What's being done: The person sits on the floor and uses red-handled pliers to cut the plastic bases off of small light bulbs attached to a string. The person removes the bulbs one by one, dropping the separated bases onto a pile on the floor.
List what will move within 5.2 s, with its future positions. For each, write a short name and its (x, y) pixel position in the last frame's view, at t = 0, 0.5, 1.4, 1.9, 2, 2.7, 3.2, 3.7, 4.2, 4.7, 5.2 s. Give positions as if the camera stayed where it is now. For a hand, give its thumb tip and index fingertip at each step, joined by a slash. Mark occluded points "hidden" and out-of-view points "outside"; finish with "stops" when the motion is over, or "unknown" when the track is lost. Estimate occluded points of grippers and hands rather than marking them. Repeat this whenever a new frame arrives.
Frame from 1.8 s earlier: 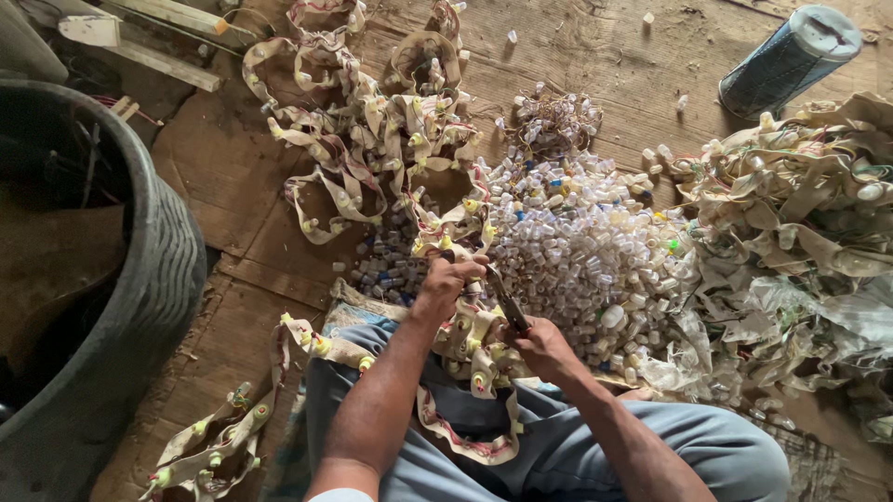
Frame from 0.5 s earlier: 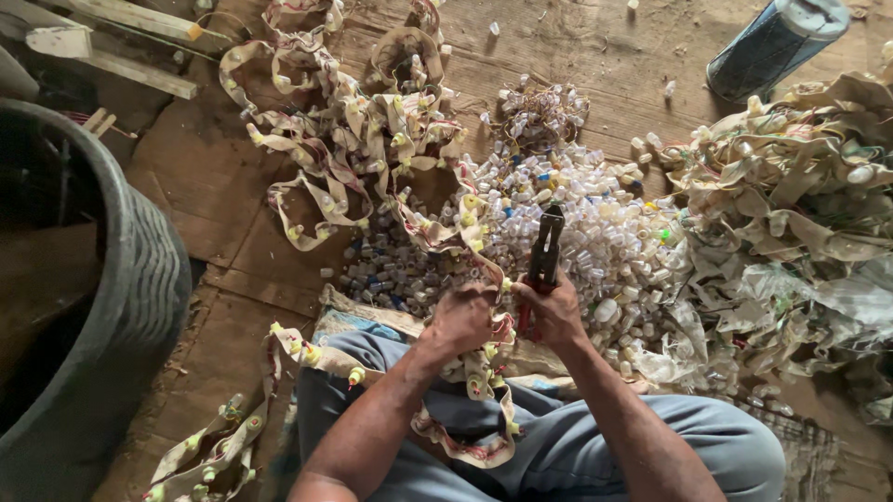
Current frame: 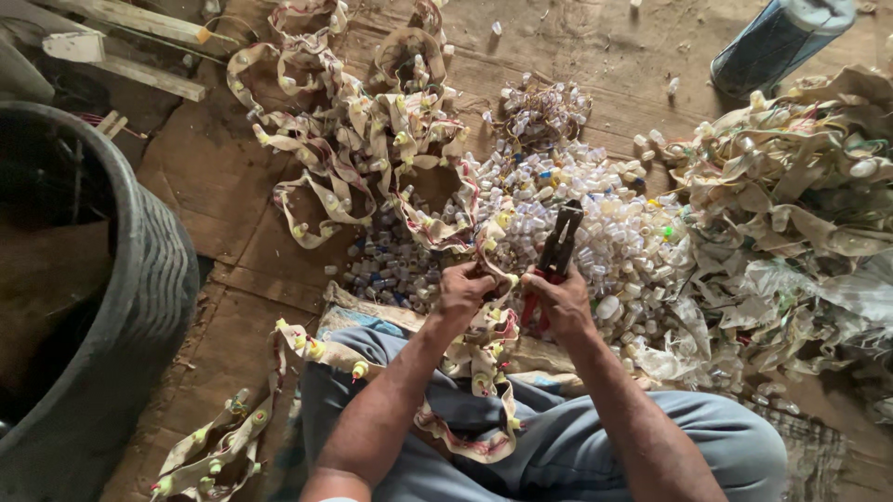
red-handled pliers: (553, 262) (551, 277) (545, 277) (501, 299) (501, 296) (508, 302) (519, 292) (514, 283) (501, 308) stops
beige ribbon string of small bulbs: (488, 265) (471, 244) (453, 237) (449, 233) (449, 233) (461, 239) (451, 243) (452, 231) (460, 235) (463, 234) (468, 235)
left hand: (499, 275)/(499, 275) (481, 259)/(480, 260) (468, 249)/(462, 240) (460, 247)/(455, 247) (461, 247)/(457, 247) (472, 252)/(471, 249) (448, 246)/(450, 236) (445, 239)/(456, 240) (466, 248)/(464, 230) (472, 247)/(469, 230) (474, 251)/(474, 233)
right hand: (526, 276)/(535, 259) (538, 281)/(541, 277) (533, 313)/(527, 294) (518, 349)/(503, 319) (518, 348)/(502, 320) (521, 346)/(509, 322) (516, 311)/(513, 320) (516, 315)/(509, 310) (507, 339)/(499, 329) stops

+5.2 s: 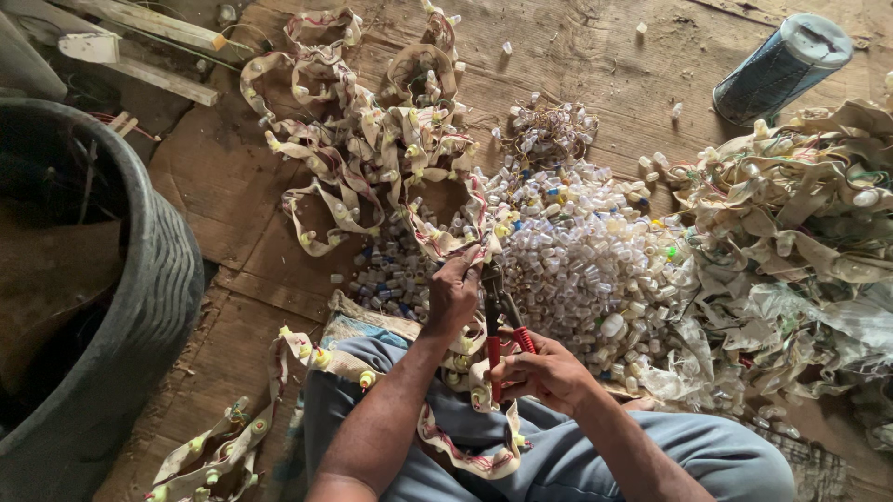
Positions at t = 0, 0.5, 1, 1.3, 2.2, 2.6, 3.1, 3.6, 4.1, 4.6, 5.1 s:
red-handled pliers: (500, 315) (508, 314) (496, 309) (491, 304) (500, 304) (502, 309) (498, 307) (500, 305) (499, 304) (503, 299) (531, 296)
left hand: (477, 264)/(477, 247) (480, 266)/(483, 252) (461, 251)/(465, 281) (451, 250)/(459, 279) (467, 255)/(469, 250) (472, 257)/(473, 253) (468, 256)/(461, 247) (474, 257)/(474, 248) (473, 257)/(475, 251) (462, 253)/(473, 254) (454, 276)/(457, 259)
right hand: (511, 353)/(498, 336) (514, 339)/(508, 330) (509, 353)/(498, 343) (497, 344)/(490, 343) (516, 341)/(508, 332) (508, 342)/(509, 342) (507, 334)/(515, 352) (502, 334)/(508, 345) (495, 334)/(498, 337) (500, 326)/(503, 336) (522, 312)/(514, 321)

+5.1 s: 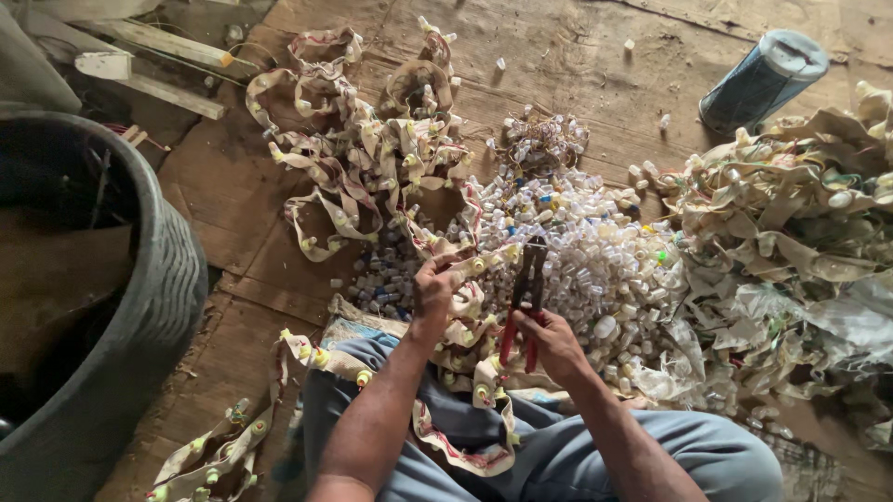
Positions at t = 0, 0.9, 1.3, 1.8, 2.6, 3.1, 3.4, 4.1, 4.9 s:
red-handled pliers: (527, 296) (565, 271) (583, 267) (630, 253) (551, 255) (549, 266) (534, 270) (519, 278) (512, 292)
beige ribbon string of small bulbs: (467, 266) (480, 305) (474, 325) (367, 245) (313, 318) (332, 297) (335, 312) (476, 285) (456, 268)
left hand: (453, 278)/(455, 262) (473, 293)/(460, 260) (449, 363)/(455, 342) (231, 260)/(247, 241) (150, 332)/(133, 347) (253, 276)/(221, 247) (216, 352)/(205, 333) (489, 295)/(493, 298) (467, 276)/(470, 276)
right hand: (519, 311)/(511, 320) (532, 287)/(537, 291) (555, 282)/(562, 278) (596, 256)/(599, 261) (530, 273)/(532, 274) (528, 285)/(531, 283) (513, 287)/(517, 284) (499, 308)/(511, 293) (509, 304)/(508, 294)

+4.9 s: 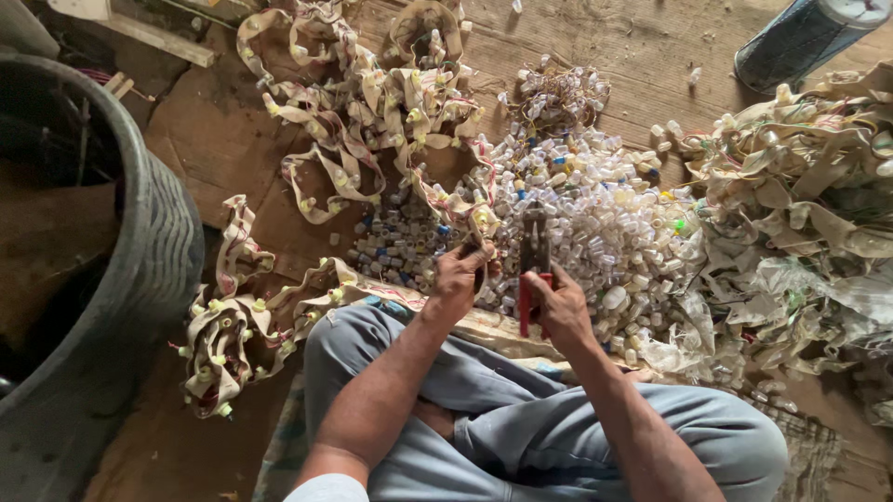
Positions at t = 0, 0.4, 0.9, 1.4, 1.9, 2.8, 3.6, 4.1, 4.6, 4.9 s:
red-handled pliers: (534, 265) (545, 272) (525, 294) (503, 290) (503, 289) (510, 282) (509, 286) (517, 292) (510, 284) (523, 284)
beige ribbon string of small bulbs: (477, 237) (471, 223) (464, 222) (468, 222) (468, 220) (473, 224) stops
left hand: (488, 246)/(491, 246) (474, 228)/(481, 231) (461, 224)/(469, 223) (474, 233)/(480, 235) (479, 231)/(484, 234) (470, 262)/(481, 231) (485, 241)/(492, 248) (483, 240)/(490, 249) (483, 235)/(484, 260) (472, 236)/(482, 251)
right hand: (531, 276)/(529, 266) (543, 289)/(536, 283) (517, 328)/(508, 319) (508, 331)/(501, 320) (510, 334)/(505, 326) (525, 315)/(530, 298) (521, 328)/(522, 317) (521, 314)/(535, 319) (507, 311)/(510, 320) (512, 297)/(514, 319)

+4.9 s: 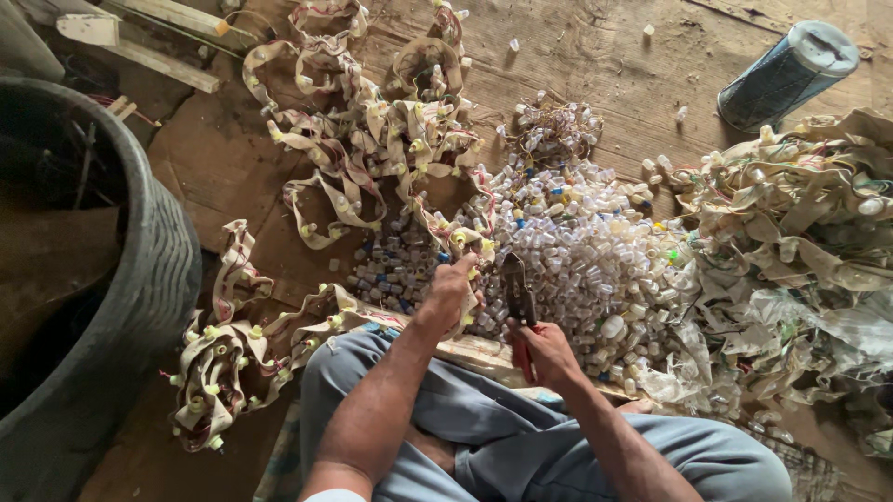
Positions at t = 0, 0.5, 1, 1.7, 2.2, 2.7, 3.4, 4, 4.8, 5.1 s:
red-handled pliers: (520, 307) (503, 341) (501, 337) (497, 354) (505, 350) (506, 348) (516, 324) (531, 272) (532, 273) (539, 272)
beige ribbon string of small bulbs: (472, 247) (470, 245) (473, 245) (476, 248) (477, 251) (477, 249) (458, 242) (488, 274) (493, 306) (485, 291)
left hand: (469, 258)/(479, 274) (474, 252)/(468, 271) (485, 255)/(481, 267) (492, 277)/(491, 271) (500, 272)/(491, 287) (494, 269)/(491, 281) (442, 240)/(441, 234) (484, 284)/(496, 276) (503, 315)/(507, 298) (497, 295)/(497, 277)
right hand: (510, 320)/(512, 342) (496, 350)/(496, 368) (505, 343)/(488, 359) (510, 355)/(482, 363) (510, 345)/(482, 359) (508, 338)/(492, 362) (507, 337)/(506, 345) (497, 293)/(518, 272) (519, 305)/(526, 274) (526, 290)/(534, 267)

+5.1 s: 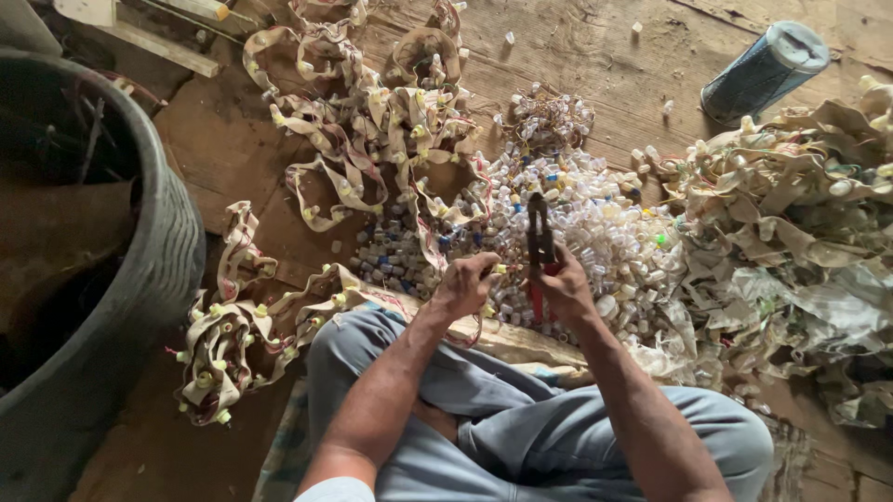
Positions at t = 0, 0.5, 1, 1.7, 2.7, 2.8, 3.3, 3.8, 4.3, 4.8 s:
red-handled pliers: (540, 251) (523, 287) (530, 264) (509, 284) (501, 286) (501, 286) (517, 283) (517, 277) (556, 251) (529, 264)
beige ribbon string of small bulbs: (488, 271) (470, 247) (465, 241) (458, 231) (461, 231) (461, 231) (456, 232) (459, 232) (507, 265) (484, 256)
left hand: (501, 275)/(500, 257) (477, 256)/(471, 239) (471, 252)/(464, 235) (466, 245)/(461, 226) (467, 240)/(470, 234) (466, 240)/(469, 235) (468, 239)/(458, 232) (459, 231)/(460, 224) (511, 270)/(512, 248) (485, 250)/(490, 250)
right hand: (529, 268)/(535, 247) (525, 309)/(518, 283) (532, 313)/(529, 299) (516, 327)/(509, 306) (507, 326)/(505, 315) (503, 322)/(505, 313) (521, 298)/(515, 306) (520, 298)/(510, 294) (535, 272)/(546, 262) (507, 300)/(521, 290)

